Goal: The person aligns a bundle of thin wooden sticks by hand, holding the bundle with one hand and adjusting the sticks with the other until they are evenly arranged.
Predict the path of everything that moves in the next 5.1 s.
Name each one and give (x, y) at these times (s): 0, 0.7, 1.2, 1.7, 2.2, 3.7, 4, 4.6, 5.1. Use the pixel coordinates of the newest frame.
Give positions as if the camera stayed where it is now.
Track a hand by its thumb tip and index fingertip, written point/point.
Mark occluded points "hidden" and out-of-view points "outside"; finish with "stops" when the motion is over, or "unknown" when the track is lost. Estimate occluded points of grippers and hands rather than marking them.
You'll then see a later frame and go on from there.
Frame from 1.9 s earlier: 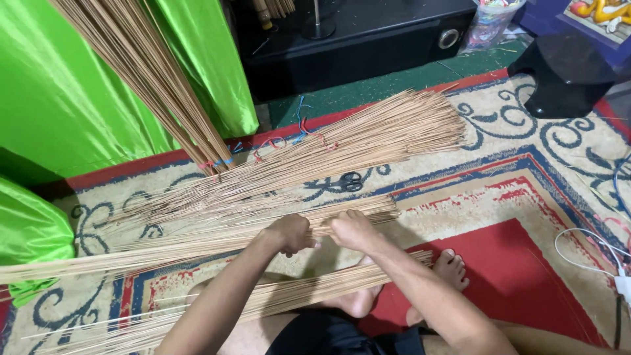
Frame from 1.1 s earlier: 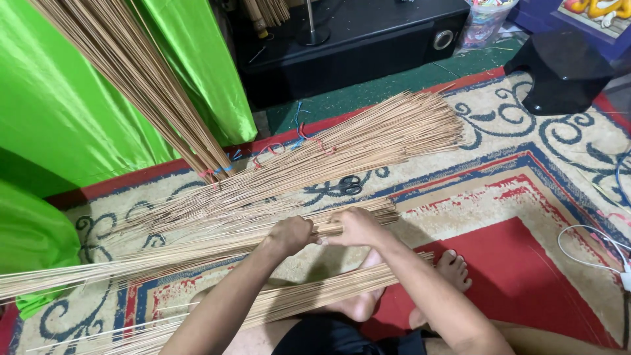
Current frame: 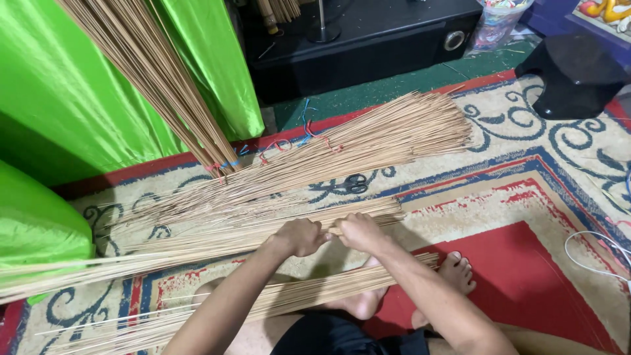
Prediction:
slim bundle of thin wooden sticks: (187, 256) (182, 274) (180, 267) (183, 256) (188, 260) (189, 291) (192, 292) (236, 301) (244, 301)
left hand: (332, 239)/(315, 237) (316, 237)/(303, 235) (311, 235)/(302, 235) (310, 217)/(303, 218) (312, 208)/(303, 208) (308, 217)/(294, 226) (309, 222)/(298, 231) (313, 218)/(310, 233) (320, 217)/(318, 234)
right hand: (340, 240)/(341, 234) (371, 235)/(370, 230) (369, 232)/(367, 232) (365, 221)/(363, 218) (337, 218)/(335, 218) (351, 194)/(355, 188) (354, 195)/(362, 185) (342, 196)/(348, 191) (343, 196)/(349, 192)

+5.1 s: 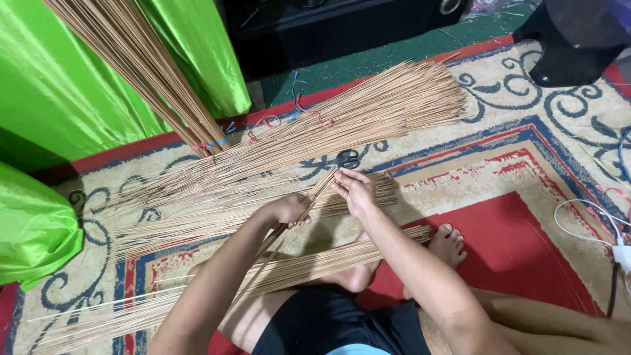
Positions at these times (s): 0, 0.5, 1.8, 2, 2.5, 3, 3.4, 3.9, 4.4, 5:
slim bundle of thin wooden sticks: (239, 282) (239, 281) (184, 242) (184, 237) (185, 236) (177, 235) (179, 228) (180, 237) (185, 239) (184, 234)
left hand: (312, 196)/(311, 213) (314, 195)/(310, 212) (317, 215)/(301, 215) (318, 215)/(302, 215) (316, 216)/(300, 217) (323, 219)/(307, 219) (324, 223)/(307, 216) (308, 225)/(306, 223) (315, 225)/(309, 229) (305, 221)/(308, 222)
right hand: (336, 174)/(341, 169) (335, 175)/(341, 170) (363, 152)/(339, 165) (365, 153)/(332, 170) (387, 145)/(352, 159) (348, 164)/(321, 185) (336, 225)/(339, 217) (327, 223)/(336, 219) (334, 217)/(338, 214) (380, 147)/(346, 157)

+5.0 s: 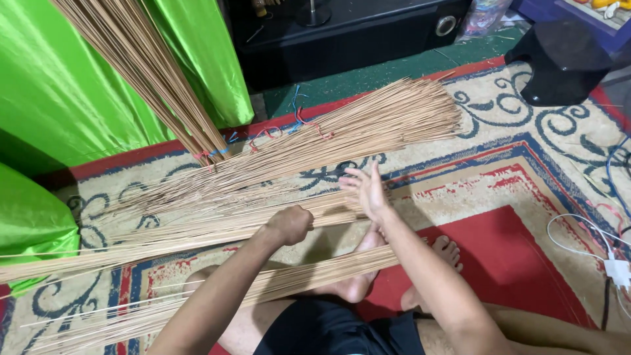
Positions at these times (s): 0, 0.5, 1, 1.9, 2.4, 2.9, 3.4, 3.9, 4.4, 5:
slim bundle of thin wooden sticks: (182, 241) (183, 247) (189, 247) (188, 261) (191, 264) (184, 264) (189, 258) (192, 253) (192, 255) (183, 252)
left hand: (303, 231)/(306, 232) (298, 229)/(299, 230) (310, 227)/(310, 227) (311, 236)/(305, 239) (324, 234)/(309, 229) (295, 225)/(297, 226) (294, 229)/(301, 230) (294, 231)/(301, 233) (306, 228)/(310, 228) (310, 241)/(300, 233)
right hand: (378, 159)/(344, 168) (400, 151)/(364, 159) (360, 164)/(328, 176) (340, 217)/(335, 209) (344, 225)/(348, 220) (384, 151)/(366, 162) (390, 153)/(356, 164) (386, 158)/(349, 170) (332, 237)/(327, 218) (359, 229)/(362, 226)

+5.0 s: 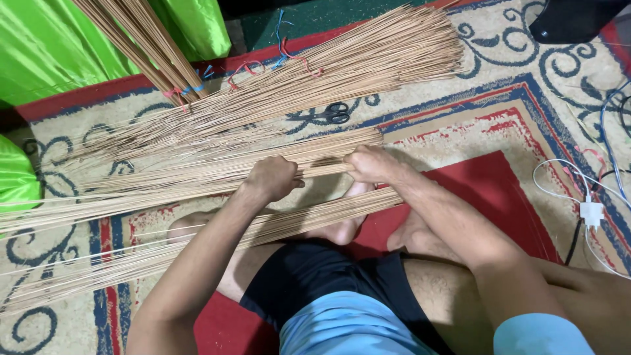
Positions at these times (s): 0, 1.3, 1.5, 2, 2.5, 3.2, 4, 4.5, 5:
slim bundle of thin wooden sticks: (163, 199) (171, 191) (169, 213) (170, 214) (157, 213) (159, 215) (152, 197) (161, 201) (169, 239)
left hand: (300, 187)/(289, 179) (312, 183)/(302, 181) (309, 191)/(303, 187) (298, 187)/(287, 188) (277, 176)/(266, 186) (281, 174)/(270, 182) (284, 169)/(271, 173) (303, 144)/(287, 152) (297, 161)/(286, 181)
right hand: (350, 174)/(353, 172) (326, 184)/(325, 187) (322, 187)/(323, 189) (338, 179)/(339, 173) (350, 162)/(349, 153) (349, 164)/(349, 157) (354, 152)/(352, 153) (330, 149)/(324, 149) (316, 165)/(308, 162)

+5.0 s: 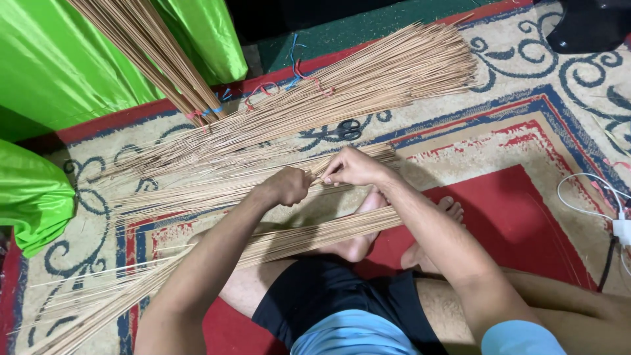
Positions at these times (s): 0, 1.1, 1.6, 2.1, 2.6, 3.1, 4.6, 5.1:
slim bundle of thin wooden sticks: (187, 254) (228, 261) (227, 264) (186, 223) (192, 210) (186, 206) (189, 213) (190, 209)
left hand: (310, 179)/(299, 198) (311, 171)/(309, 188) (312, 171)/(308, 183) (316, 192)/(301, 188) (328, 192)/(318, 182) (316, 198)/(306, 187) (325, 186)/(311, 183) (322, 191)/(307, 185)
right hand: (328, 183)/(321, 180) (326, 155)/(331, 139) (322, 156)/(331, 141) (398, 114)/(367, 120) (373, 125)/(329, 139) (337, 196)/(333, 173) (337, 189)/(340, 182) (361, 132)/(328, 145)

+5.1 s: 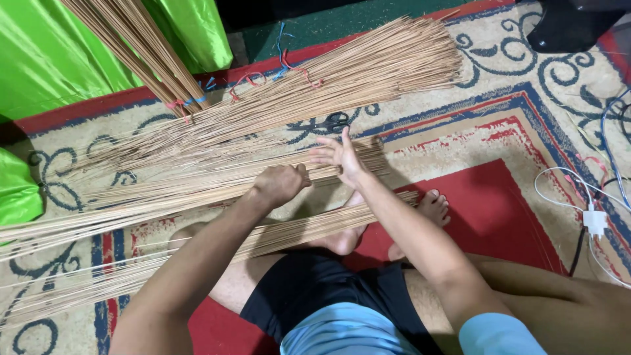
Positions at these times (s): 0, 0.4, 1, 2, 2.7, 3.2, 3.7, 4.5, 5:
slim bundle of thin wooden sticks: (173, 206) (175, 213) (174, 220) (168, 217) (167, 216) (171, 224) (184, 243) (193, 243) (179, 230)
left hand: (310, 186)/(296, 180) (314, 185)/(300, 176) (301, 187)/(288, 181) (300, 184)/(287, 176) (292, 148)/(275, 146) (305, 172)/(288, 171) (302, 161)/(290, 174) (303, 161)/(289, 178) (305, 174)/(288, 178)
right hand: (350, 126)/(316, 139) (353, 125)/(322, 142) (350, 174)/(347, 172) (356, 170)/(353, 166) (331, 154)/(329, 155) (331, 158)/(331, 157) (342, 132)/(346, 122) (317, 142)/(322, 134) (349, 115)/(334, 122)

